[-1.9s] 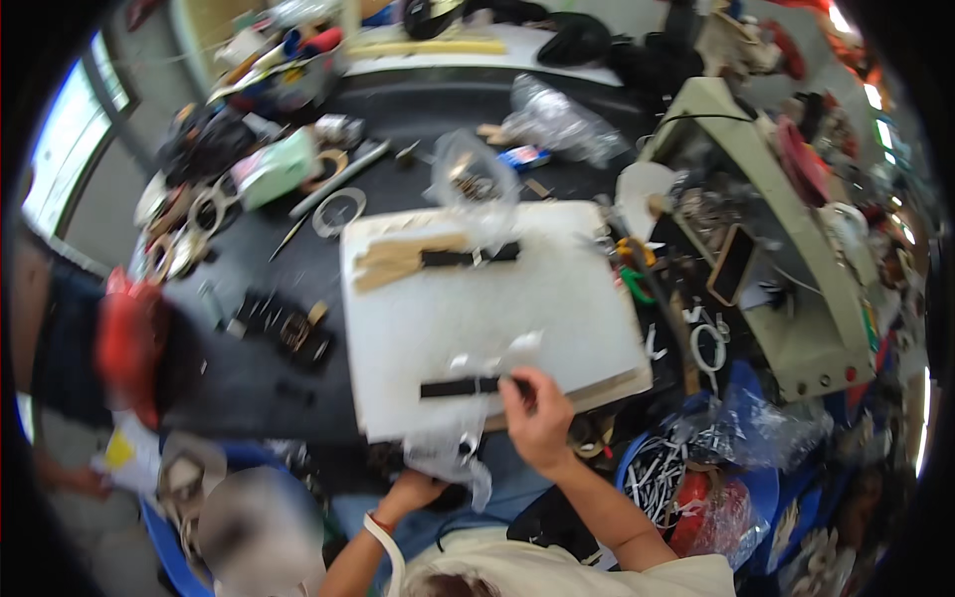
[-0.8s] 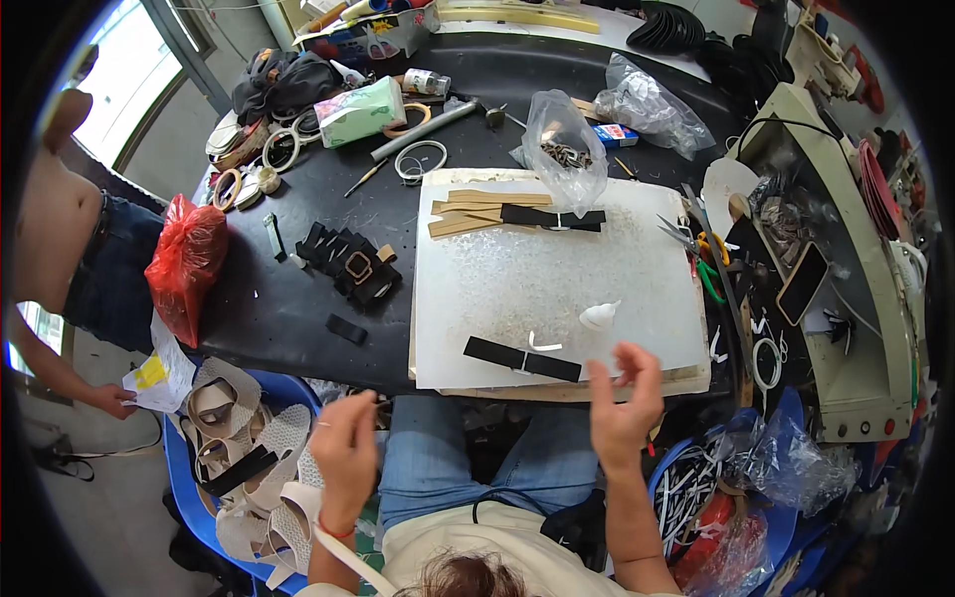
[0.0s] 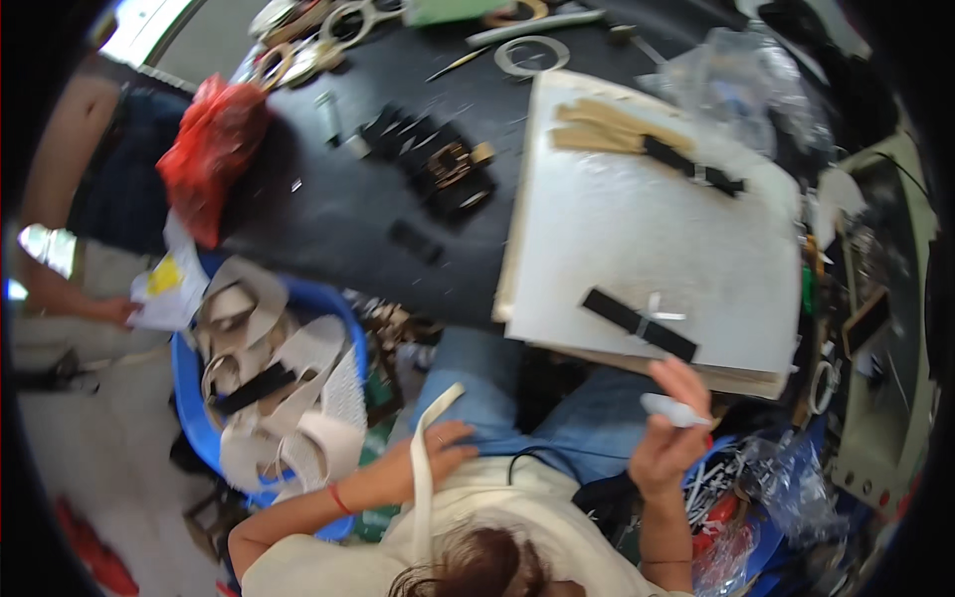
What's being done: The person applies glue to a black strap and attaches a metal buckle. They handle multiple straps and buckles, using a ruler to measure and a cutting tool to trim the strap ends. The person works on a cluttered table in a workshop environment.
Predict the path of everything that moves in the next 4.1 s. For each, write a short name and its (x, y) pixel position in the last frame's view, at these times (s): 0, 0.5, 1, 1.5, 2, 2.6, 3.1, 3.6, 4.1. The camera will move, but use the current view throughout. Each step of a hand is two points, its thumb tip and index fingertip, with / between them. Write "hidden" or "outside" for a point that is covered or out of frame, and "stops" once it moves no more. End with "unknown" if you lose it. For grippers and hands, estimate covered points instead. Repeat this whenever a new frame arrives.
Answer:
small white glue bottle: (671, 410) (679, 358) (674, 354) (674, 377) (660, 368) (723, 364) (681, 365) (659, 353) (658, 338)
left hand: (452, 468)/(472, 453) (582, 305)/(584, 264) (610, 339)/(637, 324) (598, 341)/(607, 322) (593, 340)/(608, 322) (598, 338)/(614, 321) (597, 345)/(619, 322) (595, 351)/(620, 331) (597, 350)/(620, 320)
right hand: (649, 416)/(668, 378) (644, 356)/(669, 332) (641, 356)/(661, 330) (640, 385)/(674, 354) (633, 386)/(666, 350) (702, 370)/(714, 346) (663, 373)/(669, 341) (635, 369)/(655, 338) (639, 348)/(654, 315)

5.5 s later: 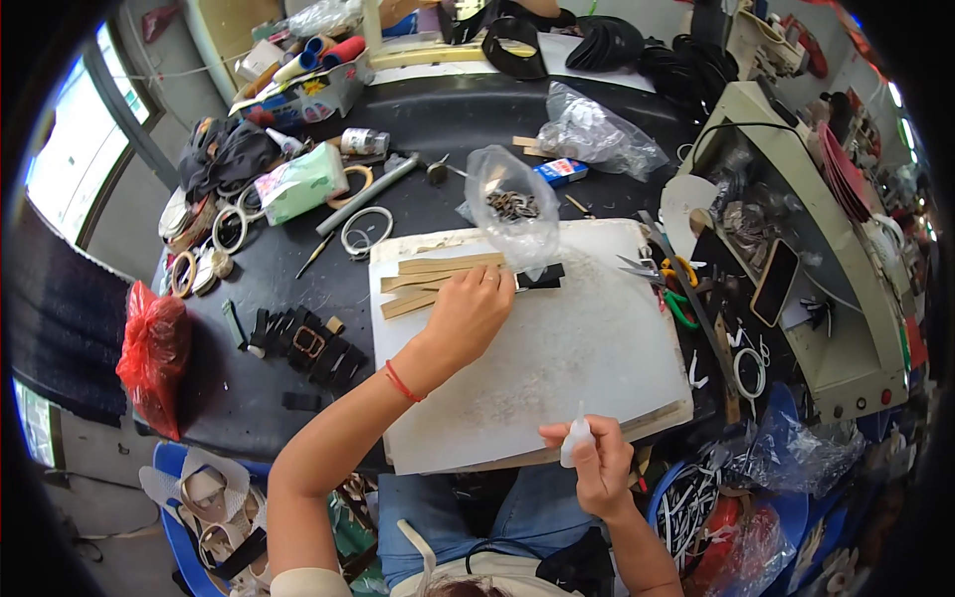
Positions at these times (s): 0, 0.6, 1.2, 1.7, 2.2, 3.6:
small white glue bottle: (577, 440) (544, 453) (511, 439) (529, 432) (538, 441) (540, 437)
black strap with metal buckle: (522, 278) (484, 417) (487, 413) stops
left hand: (489, 303)/(500, 278) (444, 465)/(416, 426) (469, 436)/(450, 402) (497, 435)/(491, 402) (464, 456)/(429, 408) (462, 436)/(462, 414)
right hand: (575, 440)/(569, 426) (525, 465)/(539, 439) (498, 447)/(507, 423) (515, 439)/(526, 414) (520, 447)/(530, 421) (526, 451)/(542, 420)

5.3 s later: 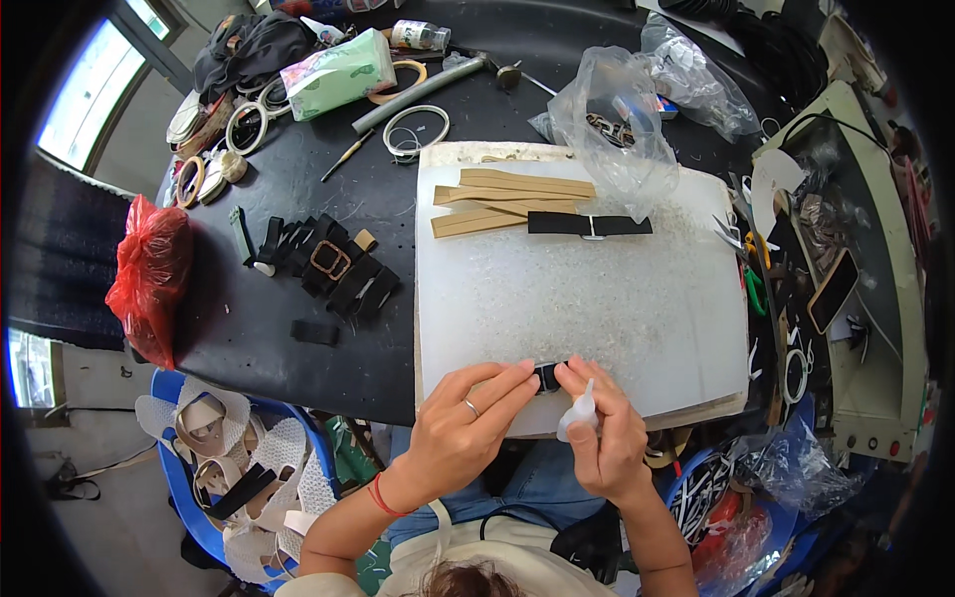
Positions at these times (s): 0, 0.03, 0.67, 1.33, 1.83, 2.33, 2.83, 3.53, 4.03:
small white glue bottle: (579, 415) (577, 416) (546, 405) (593, 396) (653, 356) (662, 354) (655, 352) (591, 398) (564, 402)
black strap with metal buckle: (546, 376) (546, 377) (520, 365) (542, 368) (470, 322) (399, 274) stops
black strap with metal buckle: (591, 225) (591, 225) (591, 225) (591, 225) (591, 225) (591, 225) (603, 233) (541, 364) (540, 363)
left hand: (505, 406)/(531, 378) (504, 406)/(530, 379) (527, 440)/(527, 384) (528, 407)/(533, 350) (434, 294)/(440, 256) (555, 286)/(591, 250) (559, 250)/(576, 234) (503, 393)/(495, 338) (497, 388)/(496, 340)
right hand: (566, 420)/(582, 384) (563, 420)/(579, 384) (539, 418)/(553, 380) (592, 398)/(587, 375) (658, 355)/(648, 338) (670, 352)/(661, 333) (661, 349)/(656, 332) (572, 409)/(591, 380) (558, 416)/(580, 387)

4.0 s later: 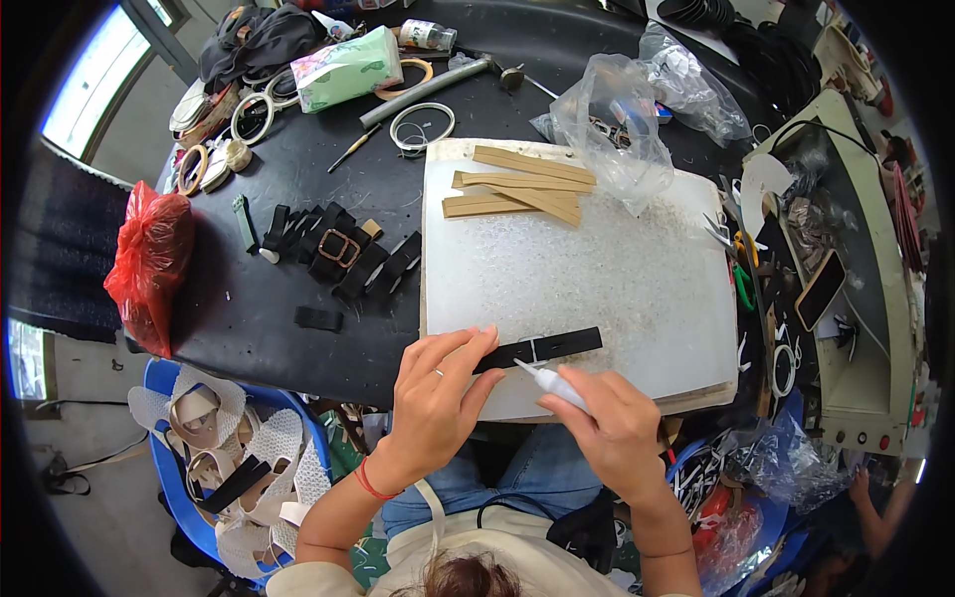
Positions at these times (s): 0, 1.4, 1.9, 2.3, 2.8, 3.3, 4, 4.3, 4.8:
small white glue bottle: (558, 387) (570, 389) (558, 387) (553, 385) (552, 379) (572, 365) (602, 347) (607, 350) (711, 287)
left hand: (493, 374)/(493, 326) (497, 377)/(516, 354) (496, 390)/(520, 357) (505, 405)/(519, 361) (509, 386)/(521, 352) (520, 380)/(525, 337) (428, 252)/(427, 224) (532, 223)/(541, 189) (570, 211)/(594, 173)
right hand: (552, 401)/(573, 372) (554, 395)/(567, 362) (542, 398)/(557, 363) (541, 398)/(558, 371) (540, 388)/(561, 366) (565, 363)/(567, 349) (598, 344)/(600, 328) (597, 351)/(596, 336) (688, 293)/(703, 275)

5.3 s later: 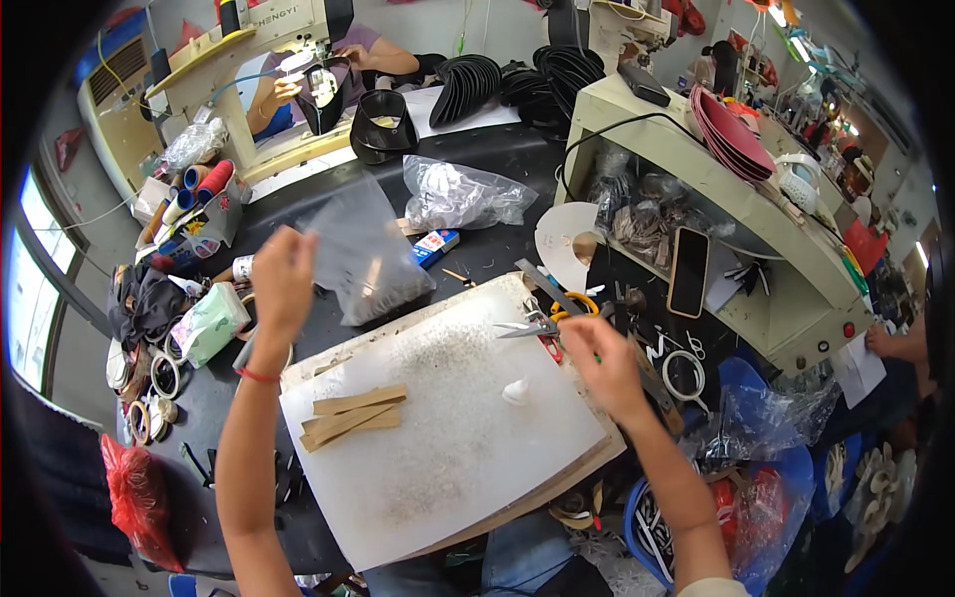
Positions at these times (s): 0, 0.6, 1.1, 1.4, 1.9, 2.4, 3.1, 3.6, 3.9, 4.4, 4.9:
clear bag of dark buckles: (366, 257) (320, 256) stops
clear bag of gold buckles: (464, 196) (429, 190) (426, 261) (401, 236) (400, 250) (389, 246) (394, 234) stops
white tissue wrapping: (452, 190) (417, 187) (423, 258) (389, 228) (364, 141) (387, 29) (557, 261) stops
large crinkled clear plastic bag: hidden hidden hidden hidden hidden hidden (783, 511) (763, 507) (809, 396) (103, 403) (162, 438)
black bow with metal buckle: hidden hidden hidden hidden hidden hidden hidden hidden hidden (226, 503) (269, 479)
left hand: (312, 236)/(300, 252) (349, 312)/(344, 273) (431, 308)/(386, 240) (429, 290)/(355, 228) (418, 288)/(350, 229) (405, 277)/(333, 216) (259, 461)/(228, 427) (250, 475)/(230, 447) (356, 406)/(386, 362) (50, 436)/(54, 418) (143, 443)/(149, 431)
right hand: (563, 337)/(565, 327) (437, 164)/(442, 175) (415, 268)/(404, 259) (382, 175)/(376, 165) outside unknown

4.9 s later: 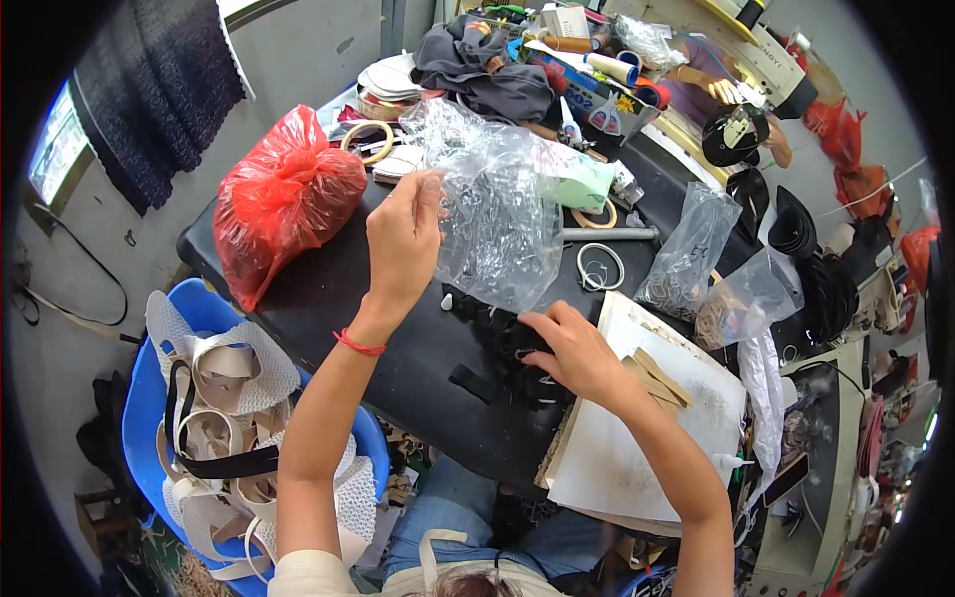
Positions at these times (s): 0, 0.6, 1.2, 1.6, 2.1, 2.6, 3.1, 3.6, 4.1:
black bow with metal buckle: (528, 354) (474, 239) hidden hidden hidden hidden hidden hidden hidden
black bow with metal buckle: hidden (538, 348) (540, 312) (545, 304) (565, 300) (470, 228) (462, 230) stops
black bow with metal buckle: hidden hidden hidden hidden hidden (519, 309) (549, 300) (495, 193) (488, 206)
left hand: (434, 180)/(439, 175) (441, 162)/(437, 164) (461, 182)/(458, 181) (461, 189)/(457, 184) (459, 185)/(454, 183) (461, 151)/(456, 162) (460, 169)/(456, 172) stops
right hand: (530, 359)/(523, 314) (515, 233)/(520, 195) (552, 320)/(544, 293) (551, 316)/(551, 291) (568, 308)/(568, 292) (506, 311)/(521, 294) (547, 305)/(549, 289) (498, 201)/(504, 182) (506, 211)/(509, 195)

